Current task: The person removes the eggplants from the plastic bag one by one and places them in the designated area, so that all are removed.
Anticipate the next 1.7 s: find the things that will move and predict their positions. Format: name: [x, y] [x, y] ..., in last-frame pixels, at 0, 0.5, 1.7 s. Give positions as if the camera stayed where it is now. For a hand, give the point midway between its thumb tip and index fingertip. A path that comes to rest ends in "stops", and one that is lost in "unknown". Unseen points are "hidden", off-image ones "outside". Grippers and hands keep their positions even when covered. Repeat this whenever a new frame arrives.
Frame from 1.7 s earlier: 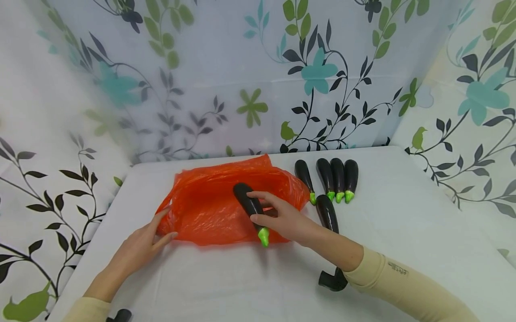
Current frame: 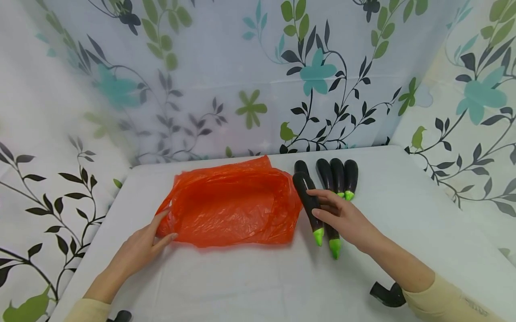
dark purple eggplant with green stem: [309, 205] [343, 204] [347, 226]
right hand: [306, 202] [339, 201] [339, 219]

